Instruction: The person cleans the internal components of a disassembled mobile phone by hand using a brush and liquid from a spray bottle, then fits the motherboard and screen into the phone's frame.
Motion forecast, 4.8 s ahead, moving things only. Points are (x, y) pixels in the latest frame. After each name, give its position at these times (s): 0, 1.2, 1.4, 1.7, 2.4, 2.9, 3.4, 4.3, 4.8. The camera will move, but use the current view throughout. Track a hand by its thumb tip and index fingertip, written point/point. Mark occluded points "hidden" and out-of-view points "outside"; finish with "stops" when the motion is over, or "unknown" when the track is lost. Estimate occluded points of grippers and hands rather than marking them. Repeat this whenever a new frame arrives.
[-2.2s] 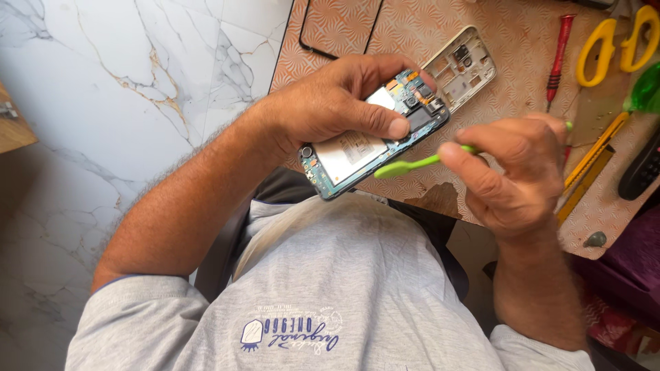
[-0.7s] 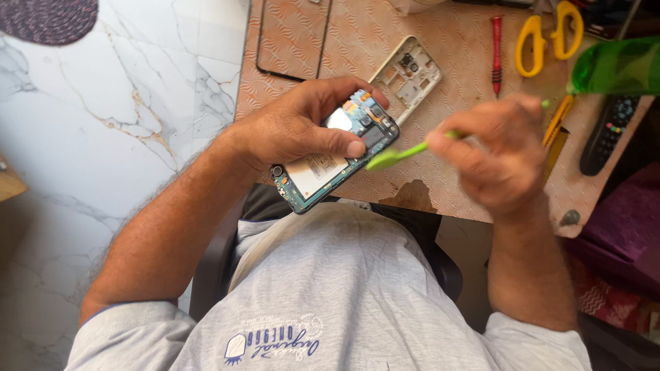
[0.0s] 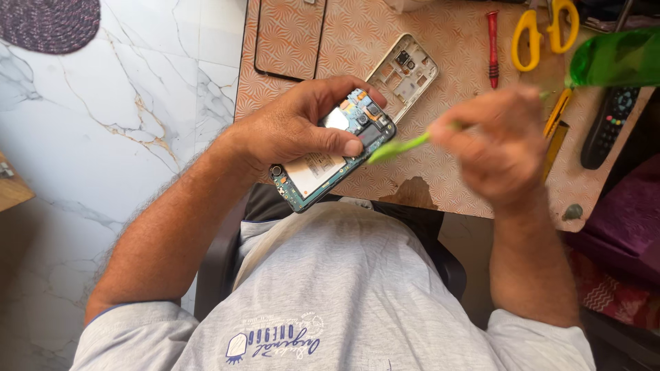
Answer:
opened phone with exposed circuit board: (332, 150) (350, 130) (358, 121) (366, 113) (358, 130) (355, 132) (353, 136) (362, 132) (366, 122)
green toothbrush: (456, 128) (427, 145) (415, 157) (415, 159) (456, 130) (484, 111) (500, 105) (493, 104) (458, 123)
left hand: (362, 151)/(385, 103) (378, 121)/(399, 80) (387, 114)/(405, 71) (393, 98)/(407, 62) (388, 125)/(415, 79) (385, 129)/(410, 84) (381, 137)/(411, 91) (384, 127)/(405, 82) (395, 101)/(403, 83)
right hand: (450, 123)/(436, 128) (426, 153)/(414, 152) (404, 152)/(388, 154) (403, 166)/(393, 167) (467, 128)/(444, 130) (466, 112)/(456, 118) (477, 110)/(464, 113) (466, 105)/(468, 106) (446, 128)/(431, 131)

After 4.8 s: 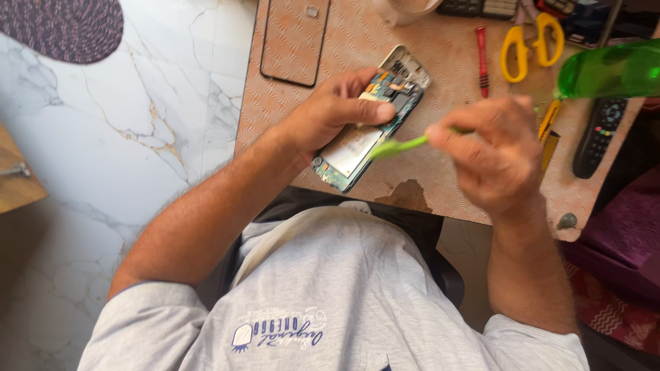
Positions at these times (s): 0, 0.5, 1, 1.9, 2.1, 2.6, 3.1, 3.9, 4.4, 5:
opened phone with exposed circuit board: (367, 131) (375, 118) (378, 118) (385, 124) (389, 126) (399, 111) (402, 98) (395, 104) (314, 95) (365, 116)
green toothbrush: (454, 133) (443, 150) (442, 153) (470, 136) (455, 154) (472, 154) (483, 129) (479, 126) (416, 179) (456, 187)
white phone housing frame: (400, 77) (400, 77) (400, 77) (400, 77) (400, 77) (400, 77) (400, 77) (400, 77) (400, 77) (419, 136)
left hand: (393, 111)/(402, 95) (398, 95)/(402, 85) (402, 98)/(407, 84) (415, 120)/(428, 101) (418, 119)/(429, 98) (440, 111)/(454, 84) (444, 92)/(453, 73) (436, 99)/(450, 73) (346, 91)/(364, 46) (403, 98)/(403, 83)
right hand: (442, 137)/(428, 139) (425, 155)/(412, 159) (420, 161)/(409, 163) (449, 138)/(439, 139) (448, 145)/(433, 145) (448, 151)/(446, 148) (460, 127)/(446, 129) (461, 129)/(453, 130) (390, 165)/(387, 155) (429, 184)/(428, 169)

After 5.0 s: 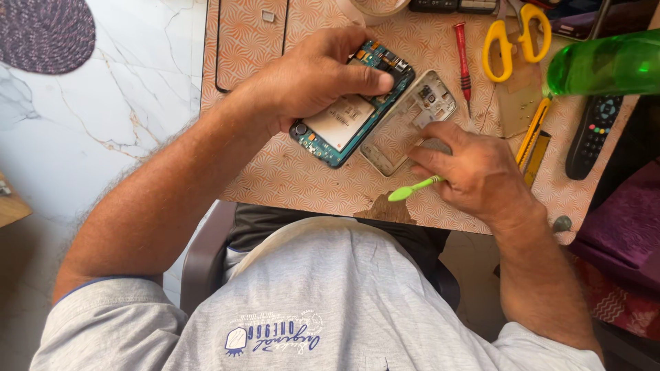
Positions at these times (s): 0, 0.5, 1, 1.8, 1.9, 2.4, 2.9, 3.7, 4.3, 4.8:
opened phone with exposed circuit board: (352, 104) (361, 107) (364, 110) (362, 114) (360, 115) (362, 120) (361, 122) (359, 126) (359, 130) (366, 115)
green toothbrush: (449, 175) (433, 157) (422, 141) (448, 127) (429, 139) (450, 132) (473, 125) (498, 110) (492, 114) (425, 140)
left hand: (390, 82)/(389, 69) (395, 89)/(397, 83) (396, 91)/(404, 83) (395, 104)/(407, 87) (394, 110)/(406, 88) (394, 117)/(412, 93) (391, 120)/(409, 95) (390, 131)/(413, 102) (386, 141)/(415, 107) (399, 105)/(411, 88)
right hand: (422, 174)/(419, 158) (413, 152)/(408, 137) (407, 134)/(393, 131) (437, 124)/(424, 121) (427, 140)/(407, 140) (447, 133)/(432, 130) (470, 117)/(455, 115) (474, 107)/(477, 101) (462, 122)/(471, 105) (450, 113)/(446, 110)

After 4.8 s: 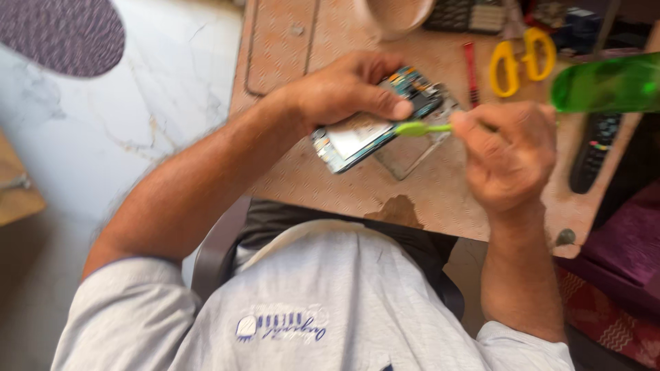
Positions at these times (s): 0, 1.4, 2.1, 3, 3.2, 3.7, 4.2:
opened phone with exposed circuit board: (377, 120) (375, 120) (372, 127) (389, 106) (388, 105) (383, 94) (375, 88)
green toothbrush: (433, 145) (451, 145) (484, 131) (470, 133) (454, 146) (457, 147) (464, 149)
left hand: (409, 110)/(421, 96) (409, 117)/(417, 95) (401, 129)/(421, 101) (423, 86)/(421, 72) (421, 83)/(419, 68) (381, 66)/(418, 58) (372, 47)/(391, 54)
right hand: (457, 120)/(454, 116) (440, 143)/(428, 141) (471, 126)/(468, 123) (459, 127)/(448, 128) (446, 144)/(434, 144) (433, 147)/(438, 138) (458, 146)/(444, 142)

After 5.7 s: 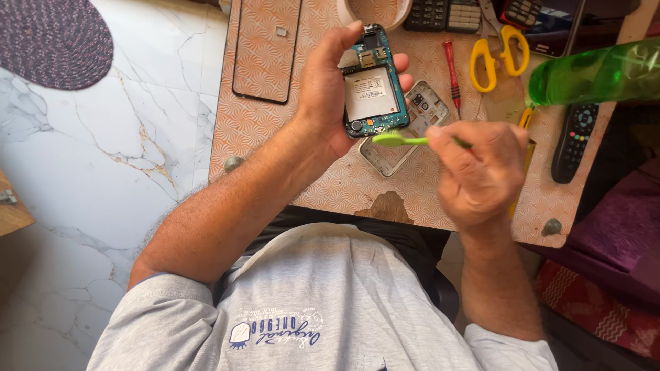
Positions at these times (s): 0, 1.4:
opened phone with exposed circuit board: (372, 81) (372, 68)
left hand: (353, 29)/(379, 38) (343, 16)/(370, 27)

